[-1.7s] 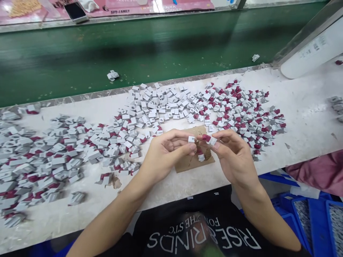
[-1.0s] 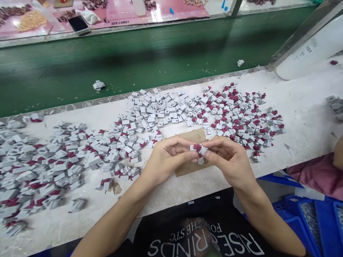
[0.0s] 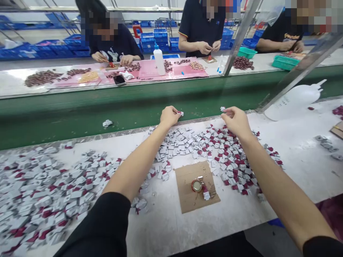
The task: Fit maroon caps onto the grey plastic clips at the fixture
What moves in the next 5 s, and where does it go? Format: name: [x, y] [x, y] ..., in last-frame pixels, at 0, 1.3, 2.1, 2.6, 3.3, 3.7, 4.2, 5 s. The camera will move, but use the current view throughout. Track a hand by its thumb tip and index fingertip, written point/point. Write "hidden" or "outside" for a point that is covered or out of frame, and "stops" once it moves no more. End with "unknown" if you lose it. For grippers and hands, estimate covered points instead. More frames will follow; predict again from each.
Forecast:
grey clip with maroon cap: [181, 114] [92, 125] stops
grey clip with maroon cap: [223, 109] [208, 173] [208, 187] [206, 187] [214, 175] [216, 173] [214, 172] [185, 111]
grey plastic clip: hidden hidden hidden [185, 169] [199, 168] [202, 168] [202, 172] [166, 133]
left hand: [179, 116]/[179, 115] [203, 170]/[205, 170] [174, 157]/[175, 155] [189, 171]/[184, 167] [206, 175]/[200, 166] [208, 173]/[203, 166] [208, 179]/[203, 174] [184, 116]/[182, 113]
right hand: [222, 115]/[221, 113] [207, 176]/[206, 169] [211, 191]/[208, 191] [210, 190]/[206, 191] [214, 173]/[214, 171] [214, 171]/[214, 170] [208, 175]/[208, 175] [218, 155]/[215, 157]

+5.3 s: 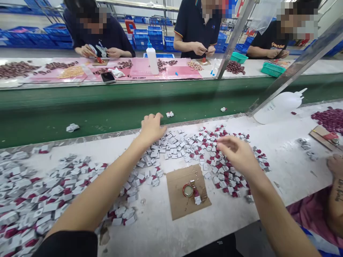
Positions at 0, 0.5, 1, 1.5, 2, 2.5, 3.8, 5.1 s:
grey clip with maroon cap: [223, 109] [214, 113] [206, 116] [205, 175] [202, 196] [195, 198] [211, 175] [183, 115]
grey plastic clip: hidden hidden hidden hidden [162, 162] [177, 195] [200, 178] hidden
left hand: [165, 126]/[162, 119] [150, 142]/[152, 138] [138, 137]/[137, 134] [142, 135]/[141, 136] [158, 151]/[159, 149] [175, 190]/[180, 188] [204, 172]/[201, 165] [183, 118]/[181, 118]
right hand: [215, 140]/[215, 140] [210, 108]/[215, 107] [205, 119]/[201, 117] [208, 174]/[206, 164] [205, 192]/[205, 190] [204, 195]/[200, 196] [214, 168]/[215, 166] [215, 149]/[215, 144]

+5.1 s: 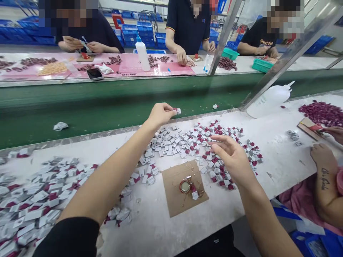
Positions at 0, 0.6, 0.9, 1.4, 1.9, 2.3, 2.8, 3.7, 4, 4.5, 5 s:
grey clip with maroon cap: [177, 111] [169, 108] [61, 132] stops
grey plastic clip: hidden [166, 108] [154, 115] stops
grey clip with maroon cap: [215, 106] [207, 121] [202, 129] [193, 145] [191, 187] [190, 189] [190, 189] [206, 164] [202, 165] [197, 168] [175, 112]
grey plastic clip: hidden hidden hidden [148, 146] [162, 168] [174, 186] [175, 186] [193, 165] [193, 164] [192, 167] [168, 144]
left hand: [177, 115]/[175, 115] [169, 112]/[165, 111] [153, 132]/[153, 130] [148, 149]/[149, 147] [173, 186]/[180, 183] [173, 187]/[178, 186] [173, 186]/[179, 185] [198, 166]/[196, 159] [198, 167]/[198, 160] [197, 172]/[197, 168] [174, 117]/[174, 115]
right hand: [211, 143]/[210, 139] [204, 106]/[208, 104] [202, 110]/[200, 106] [197, 147]/[195, 146] [201, 191]/[197, 193] [199, 190]/[194, 193] [198, 190]/[192, 192] [208, 162]/[208, 161] [205, 163]/[205, 161] [198, 167]/[198, 166] [204, 150]/[203, 146]

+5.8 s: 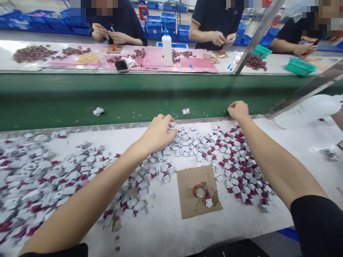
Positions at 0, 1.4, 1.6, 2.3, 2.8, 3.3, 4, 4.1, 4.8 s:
grey clip with maroon cap: hidden [230, 212] [229, 215] [230, 223] [214, 200] [211, 200] [213, 201] [216, 200] [235, 174]
grey plastic clip: hidden hidden hidden [187, 197] [189, 197] [193, 194] [194, 188] [197, 187] [217, 168]
left hand: [175, 131]/[174, 125] [167, 153]/[164, 154] [168, 153]/[165, 155] [184, 196]/[189, 195] [186, 198]/[191, 195] [195, 197]/[196, 191] [196, 193]/[197, 186] [199, 191]/[200, 184] [219, 169]/[211, 164]

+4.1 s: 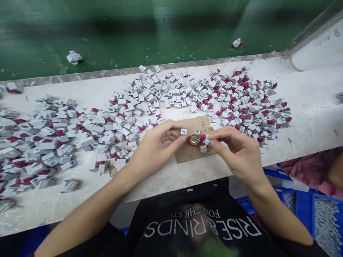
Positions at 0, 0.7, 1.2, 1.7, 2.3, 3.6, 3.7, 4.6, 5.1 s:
grey clip with maroon cap: [205, 139] [256, 92] [252, 87] [244, 92] [161, 57] outside stops
grey plastic clip: [184, 131] [214, 97] [220, 90] [226, 92] [158, 60] outside stops
grey clip with maroon cap: [237, 43] [237, 43] [237, 43] [237, 43] [237, 43] [228, 147] [229, 149] [208, 139] [208, 135]
left hand: [188, 137]/[189, 131] [210, 104]/[201, 103] [217, 106]/[208, 99] [221, 109]/[212, 103] [172, 76]/[161, 70] [172, 104]/[172, 101] [170, 106]/[172, 104] [189, 134]/[186, 128] [191, 134]/[185, 128]
right hand: [210, 140]/[207, 139] [231, 110]/[230, 109] [228, 105]/[226, 103] [223, 107]/[223, 105] [193, 61]/[188, 60] [224, 154]/[220, 152] [225, 156]/[219, 152] [209, 144]/[200, 144] [209, 143]/[199, 143]

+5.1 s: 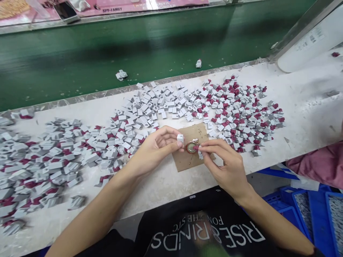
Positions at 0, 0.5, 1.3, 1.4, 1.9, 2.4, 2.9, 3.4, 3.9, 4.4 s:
grey clip with maroon cap: [199, 148] [209, 138] [213, 133] [213, 132] [127, 76] [132, 47] [136, 62] stops
grey plastic clip: [180, 138] [192, 134] [203, 131] [203, 132] [175, 104] [152, 83] [132, 64] stops
grey clip with maroon cap: [198, 64] [198, 64] [198, 64] [198, 64] [198, 64] [158, 58] [220, 138] [224, 145] [209, 149] [199, 149]
grey plastic clip: hidden hidden hidden hidden hidden hidden hidden hidden [178, 130] [176, 143]
left hand: [188, 144]/[182, 138] [198, 137]/[195, 133] [209, 138]/[207, 133] [209, 139]/[207, 133] [153, 96]/[149, 91] [147, 69]/[140, 63] [157, 98]/[161, 93] [167, 117]/[169, 118] [185, 131]/[181, 129] [175, 145]/[178, 144]
right hand: [206, 151]/[196, 152] [212, 138]/[210, 136] [213, 134]/[213, 133] [212, 134]/[211, 134] [171, 83]/[167, 78] [163, 68]/[160, 65] [218, 140]/[214, 135] [222, 149]/[220, 141] [212, 151]/[207, 145] [204, 152]/[199, 151]

